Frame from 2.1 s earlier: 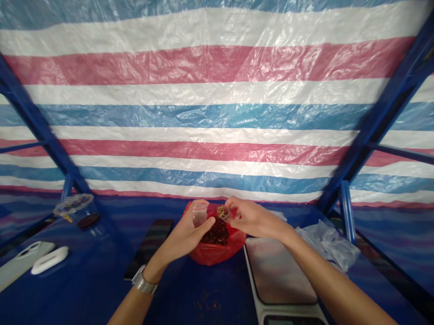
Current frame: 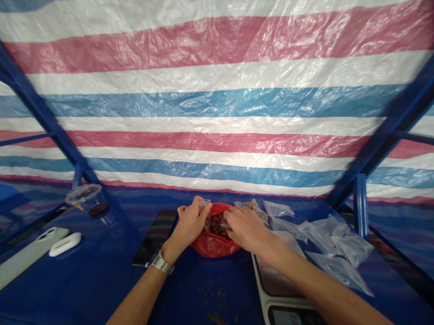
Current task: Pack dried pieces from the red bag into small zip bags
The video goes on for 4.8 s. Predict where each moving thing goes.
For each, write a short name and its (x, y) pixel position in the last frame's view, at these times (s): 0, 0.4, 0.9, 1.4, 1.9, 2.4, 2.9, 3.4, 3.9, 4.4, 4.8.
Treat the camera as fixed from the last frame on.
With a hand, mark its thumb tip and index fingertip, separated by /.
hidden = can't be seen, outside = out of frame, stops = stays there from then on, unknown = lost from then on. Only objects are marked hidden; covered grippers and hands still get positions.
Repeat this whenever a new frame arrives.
small clear plastic scoop cup: (224, 224) (222, 222) (220, 216) (221, 202) (224, 209) (219, 226) (212, 232) (217, 215) (215, 198) (213, 219) hidden
small clear zip bag: (205, 214) (207, 211) (202, 207) (212, 211) (205, 205) (206, 213) (204, 208) (202, 203) (211, 207) (191, 200) (214, 212)
left hand: (210, 204)/(208, 205) (209, 196)/(208, 205) (206, 198)/(205, 192) (221, 214)/(219, 200) (211, 204)/(210, 195) (209, 199)/(208, 198) (203, 193)/(206, 197) (206, 194)/(203, 191) (220, 209)/(217, 195) (199, 194)/(196, 186) (217, 216)/(214, 194)
right hand: (231, 226)/(227, 223) (225, 228)/(220, 220) (225, 222)/(220, 217) (230, 204)/(217, 200) (231, 212)/(221, 205) (223, 230)/(219, 225) (216, 240)/(208, 232) (223, 218)/(214, 212) (226, 200)/(212, 194) (218, 221)/(211, 208) (222, 223)/(218, 200)

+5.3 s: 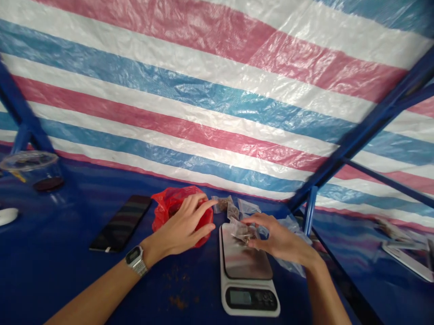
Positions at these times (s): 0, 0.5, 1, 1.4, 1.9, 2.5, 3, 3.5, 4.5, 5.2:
left hand: (210, 224)/(216, 203) (206, 217)/(216, 204) (207, 219)/(218, 209) (205, 217)/(217, 208) (206, 219)/(220, 210) (208, 220)/(220, 213) (207, 219)/(219, 212) stops
right hand: (248, 241)/(242, 223) (248, 212)/(245, 216) (247, 211)/(244, 219) (244, 212)/(242, 221) (246, 210)/(243, 220) (254, 208)/(244, 217) (258, 207)/(245, 220) (260, 207)/(248, 223) (256, 211)/(242, 214) (239, 226)/(236, 217)

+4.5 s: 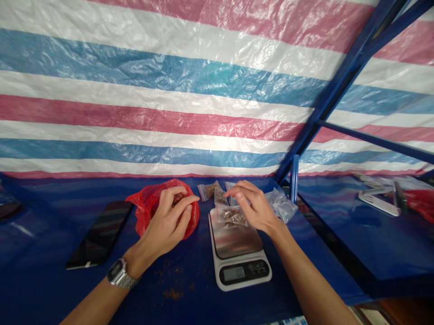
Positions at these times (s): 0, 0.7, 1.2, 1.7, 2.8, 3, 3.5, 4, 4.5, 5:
small clear zip bag: (232, 217) (230, 214) (226, 208) (198, 209) (206, 216) (205, 214) (204, 214) (207, 217) stops
left hand: (186, 207)/(198, 198) (188, 208)/(200, 201) (193, 212)/(202, 205) (194, 204)/(195, 204) (198, 207)/(200, 208) (195, 204)/(198, 206) (196, 204)/(198, 208) (198, 207)/(200, 211) (201, 209)/(202, 213) (200, 210)/(200, 212)
right hand: (236, 192)/(225, 198) (224, 210)/(221, 202) (220, 216)/(220, 207) (227, 193)/(222, 196) (215, 201)/(218, 208) (215, 200)/(215, 204) (213, 201)/(212, 205) (212, 204)/(212, 210) (208, 209)/(208, 213) (210, 206)/(211, 210)

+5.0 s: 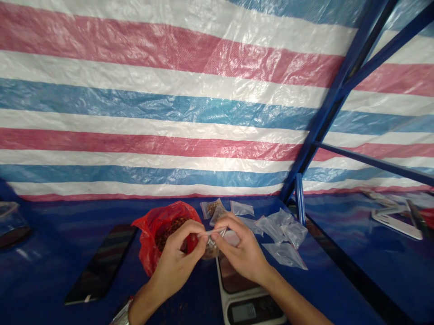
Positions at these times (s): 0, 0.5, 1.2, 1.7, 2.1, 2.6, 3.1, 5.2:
small clear plastic scoop cup: hidden hidden hidden hidden (176, 243) (177, 239) (195, 226) hidden
small clear zip bag: (212, 244) (215, 216) stops
small clear zip bag: (241, 208) (241, 208) (243, 206) (204, 223) (179, 218) (157, 214) (169, 225) hidden
left hand: (206, 234)/(207, 236) (195, 226)/(199, 216) (193, 227)/(200, 219) (201, 228)/(197, 210) unknown
right hand: (216, 229)/(217, 234) (223, 224)/(219, 219) (243, 210)/(240, 211) (218, 239)/(203, 231) (230, 220)/(220, 227) (178, 245)/(177, 237) (200, 229)/(193, 225) (142, 213)/(131, 216)

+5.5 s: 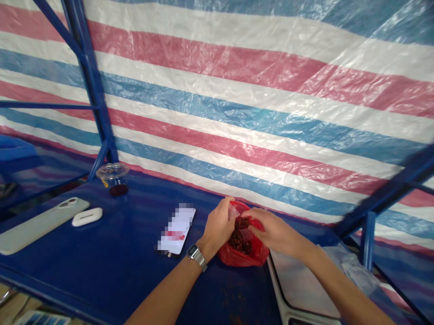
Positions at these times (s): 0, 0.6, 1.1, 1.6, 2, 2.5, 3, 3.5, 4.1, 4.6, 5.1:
small clear plastic scoop cup: (243, 223) (250, 232) (255, 219) (250, 225) (250, 231) (245, 231) (244, 223) (253, 214) stops
small clear zip bag: (233, 213) (231, 217) (231, 216) (228, 213) (229, 222) (228, 215) (222, 205) (241, 219) (238, 217) (242, 217) (248, 222)
red plastic bag of dried pieces: (243, 239) (242, 239) (255, 232) (257, 230) (257, 239) (261, 238) stops
left hand: (230, 213)/(235, 201) (231, 223)/(233, 205) (228, 217)/(236, 214) (228, 213)/(233, 207) (228, 225)/(232, 220) (231, 220)/(232, 218) (229, 207)/(223, 193) (239, 220)/(247, 202) (241, 219)/(242, 210) (252, 221)/(249, 202) (248, 214)/(253, 208)
right hand: (250, 225)/(239, 219) (253, 237)/(242, 231) (260, 222)/(251, 220) (249, 225)/(246, 227) (254, 234)/(249, 230) (246, 239)/(242, 232) (248, 230)/(243, 223) (256, 220)/(248, 210) (255, 222)/(247, 210) (255, 218)/(251, 206) (257, 219)/(251, 211)

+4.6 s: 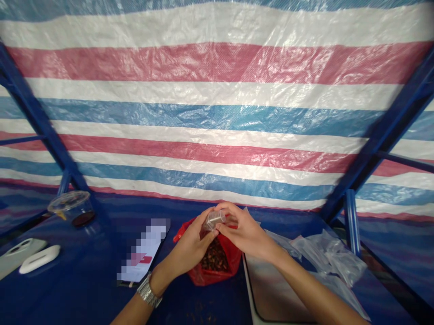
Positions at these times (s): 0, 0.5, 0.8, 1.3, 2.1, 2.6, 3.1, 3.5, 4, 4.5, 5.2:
small clear plastic scoop cup: (216, 218) (220, 219) (219, 217) (221, 216) (219, 250) (222, 243) (220, 239) (221, 242) (222, 243) (218, 222) (218, 209)
small clear zip bag: (207, 227) (213, 231) (212, 231) (212, 229) (198, 224) (199, 248) (201, 241) (202, 240) (202, 239) (200, 230) (200, 222)
red plastic bag of dried pieces: (213, 253) (213, 253) (213, 253) (213, 253) (213, 253) (209, 251) (208, 238) (212, 240) (213, 241) (214, 246) (214, 246)
left hand: (217, 230)/(216, 208) (213, 222)/(221, 214) (207, 215)/(211, 211) (213, 222)/(218, 217) (198, 208)/(197, 199) (196, 281)/(217, 242) (197, 248)/(211, 243) (205, 244)/(217, 240) (207, 247)/(220, 231) (210, 237)/(211, 209) (208, 225)/(205, 200)
right hand: (217, 226)/(213, 214) (223, 226)/(215, 218) (221, 224)/(215, 211) (219, 219)/(219, 209) (224, 249)/(219, 245) (231, 246)/(222, 242) (224, 243)/(219, 238) (224, 246)/(216, 242) (223, 247)/(212, 246) (224, 228)/(215, 224) (223, 216)/(213, 205)

